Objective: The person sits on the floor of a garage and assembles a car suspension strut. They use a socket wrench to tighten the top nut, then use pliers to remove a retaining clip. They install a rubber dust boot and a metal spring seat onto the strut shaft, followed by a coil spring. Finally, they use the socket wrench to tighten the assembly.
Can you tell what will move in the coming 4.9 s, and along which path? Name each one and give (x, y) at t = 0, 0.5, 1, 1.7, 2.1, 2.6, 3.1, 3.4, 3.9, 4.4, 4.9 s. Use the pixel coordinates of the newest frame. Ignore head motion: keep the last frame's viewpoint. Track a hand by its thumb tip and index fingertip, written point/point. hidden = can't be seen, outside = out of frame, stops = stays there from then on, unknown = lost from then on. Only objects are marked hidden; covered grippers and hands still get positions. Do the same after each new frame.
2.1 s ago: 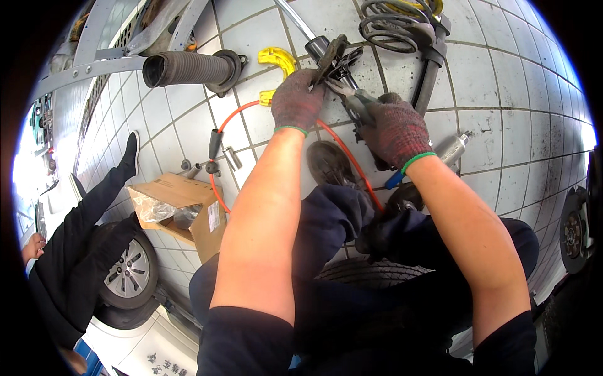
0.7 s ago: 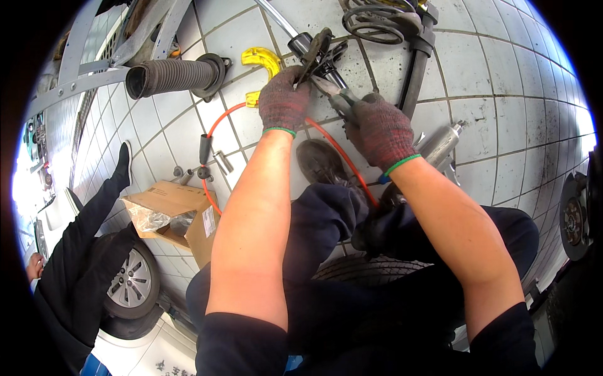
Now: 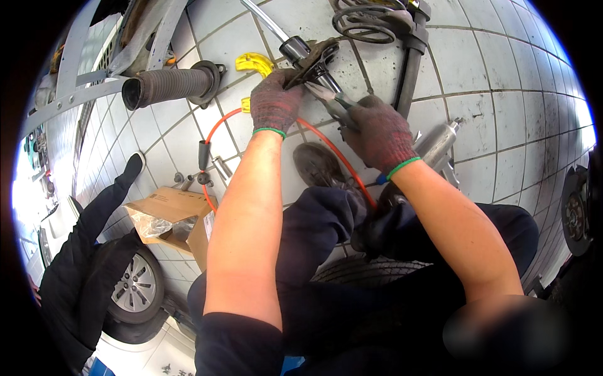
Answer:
right hand: (351, 130)/(355, 119) (351, 127)/(351, 113) (349, 128)/(346, 112) (350, 129)/(352, 118) (354, 132)/(358, 122) (348, 131)/(351, 116) (348, 128)/(345, 108) (344, 126)/(343, 111) (344, 126)/(349, 118) (349, 118)/(350, 107) (343, 120)/(349, 111)

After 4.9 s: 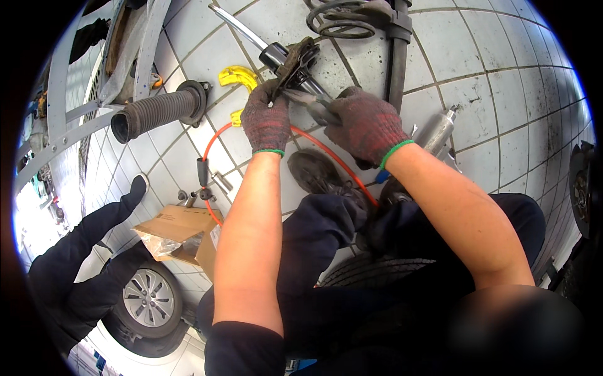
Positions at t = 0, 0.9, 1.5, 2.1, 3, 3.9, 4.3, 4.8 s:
black suspension strut with chrome rod: (299, 76) (303, 75) (308, 78) (309, 85) (315, 81) (320, 87) (308, 98) (306, 95)
green-handled pliers: (317, 104) (319, 105) (327, 108) (344, 118) (424, 85) (427, 92) stops
dusty rubber spring seat ring: (292, 64) (298, 63) (304, 64) (307, 64) (320, 60) (322, 62) (304, 73) (302, 77)
left hand: (281, 94)/(274, 83) (284, 89)/(277, 79) (292, 88)/(285, 75) (291, 88)/(287, 76) (312, 59)/(310, 56) (323, 83)/(310, 58) (302, 90)/(290, 73) (288, 115)/(273, 83)
right hand: (331, 126)/(338, 115) (330, 129)/(335, 116) (337, 136)/(345, 128) (359, 142)/(365, 133) (411, 93)/(430, 81) (336, 95)/(336, 84) (322, 113)/(329, 98) (292, 127)/(295, 99)

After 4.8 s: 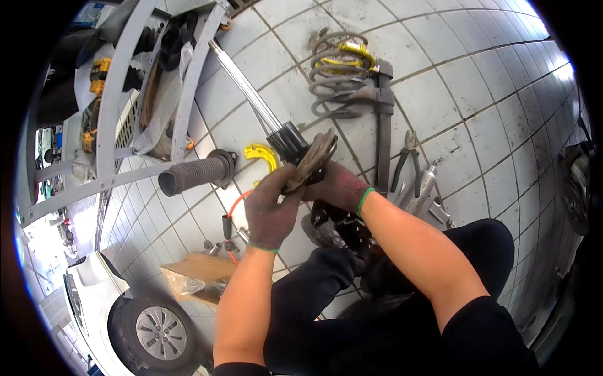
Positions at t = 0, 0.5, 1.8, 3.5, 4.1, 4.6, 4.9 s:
black suspension strut with chrome rod: (313, 173) (309, 235) (344, 260) (328, 245) (323, 244) stops
dusty rubber spring seat ring: (309, 162) (293, 214) (359, 295) (333, 282) (329, 277) stops
left hand: (300, 189)/(290, 167) (264, 322)/(224, 272) (333, 327)/(333, 318) (302, 306)/(308, 300) (299, 303)/(303, 296) stops
right hand: (303, 197)/(306, 174) (296, 271)/(314, 217) (326, 265)/(324, 222) (330, 246)/(328, 219) (327, 247)/(326, 220) (322, 253)/(321, 219) (321, 251)/(322, 214)

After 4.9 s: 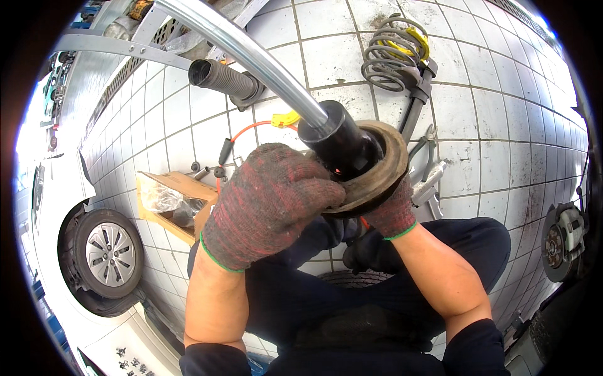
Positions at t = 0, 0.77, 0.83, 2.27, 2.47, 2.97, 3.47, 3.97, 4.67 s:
black suspension strut with chrome rod: (357, 160) (349, 149) (347, 142) (341, 120) (342, 117) (340, 117) (344, 117) (344, 116) (373, 101)
green-handled pliers: (428, 142) (428, 142) (428, 142) (428, 142) (425, 143) (428, 127) (379, 117) (375, 112) hidden
dusty rubber spring seat ring: (372, 176) (351, 133) (348, 125) (334, 101) (334, 99) (334, 100) (341, 103) (341, 101) (387, 75)
left hand: (314, 210)/(337, 192) (323, 175)/(334, 139) (326, 161)/(331, 124) (325, 117)/(321, 106) (318, 109)/(319, 102) (317, 98)/(316, 97) (323, 107)/(325, 106) (321, 108)/(323, 107) (345, 103)/(358, 86)
right hand: (336, 183)/(353, 143) (324, 162)/(340, 139) (326, 155)/(343, 134) (419, 117)/(424, 120) (423, 157)/(437, 155) (417, 130)/(423, 141) (380, 127)/(394, 132) (339, 135)/(351, 127) (339, 147)/(336, 116)

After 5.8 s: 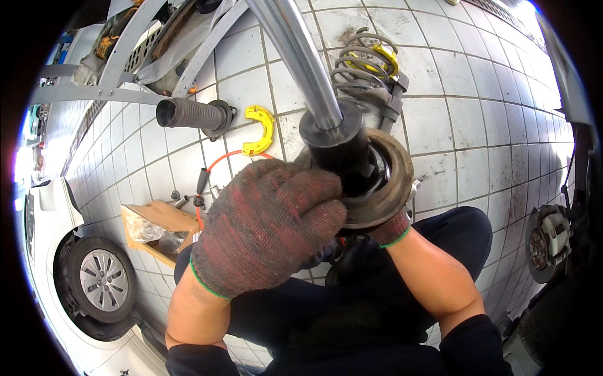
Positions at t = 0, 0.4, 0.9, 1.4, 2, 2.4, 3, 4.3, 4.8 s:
black suspension strut with chrome rod: (352, 171) (334, 172) (329, 172) (324, 171) (318, 169) (317, 167) (308, 167) (359, 237) (357, 244)
dusty rubber spring seat ring: (371, 191) (351, 190) (343, 188) (336, 186) (329, 182) (331, 180) (300, 147) hidden hidden
left hand: (322, 230)/(331, 215) (302, 234)/(312, 219) (299, 232)/(304, 222) (288, 232)/(298, 215) (280, 231)/(293, 211) (291, 227)/(297, 213) (288, 174)/(289, 151) (337, 204)/(329, 183) (336, 209)/(329, 194)
right hand: (342, 182)/(333, 152) (320, 195)/(321, 156) (310, 198)/(313, 156) (312, 191)/(310, 156) (303, 191)/(301, 159) (295, 203)/(294, 170) (288, 186)/(294, 172) (339, 236)/(338, 241) (339, 238)/(339, 246)

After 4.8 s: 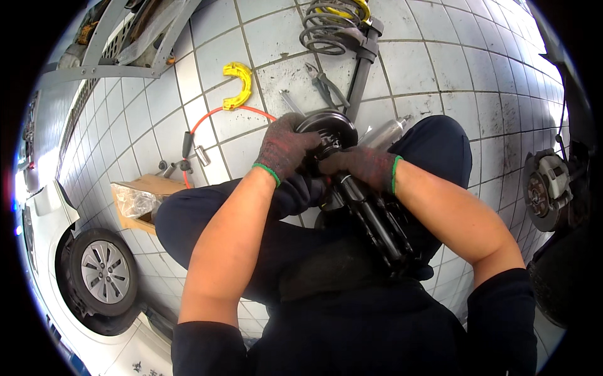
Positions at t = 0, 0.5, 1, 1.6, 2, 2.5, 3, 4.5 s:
black suspension strut with chrome rod: (343, 174) (341, 173) (336, 169) (337, 169) (338, 168) (338, 167) (335, 167) (336, 157)
green-handled pliers: (322, 85) (322, 85) (322, 85) (322, 85) (322, 85) (322, 85) (322, 85) (400, 34)
left hand: (316, 139)/(309, 127) (314, 139)/(307, 124) (295, 135)/(303, 113) (295, 135)/(305, 116) (309, 136)/(308, 124) (308, 137)/(304, 123) (308, 138)/(303, 126) (312, 130)/(305, 115)
right hand: (322, 166)/(324, 178) (320, 167)/(329, 178) (318, 165)/(326, 173) (317, 161)/(323, 173) (318, 161)/(323, 173) (321, 164)/(327, 174) (316, 165)/(324, 173) (435, 80)/(383, 48)

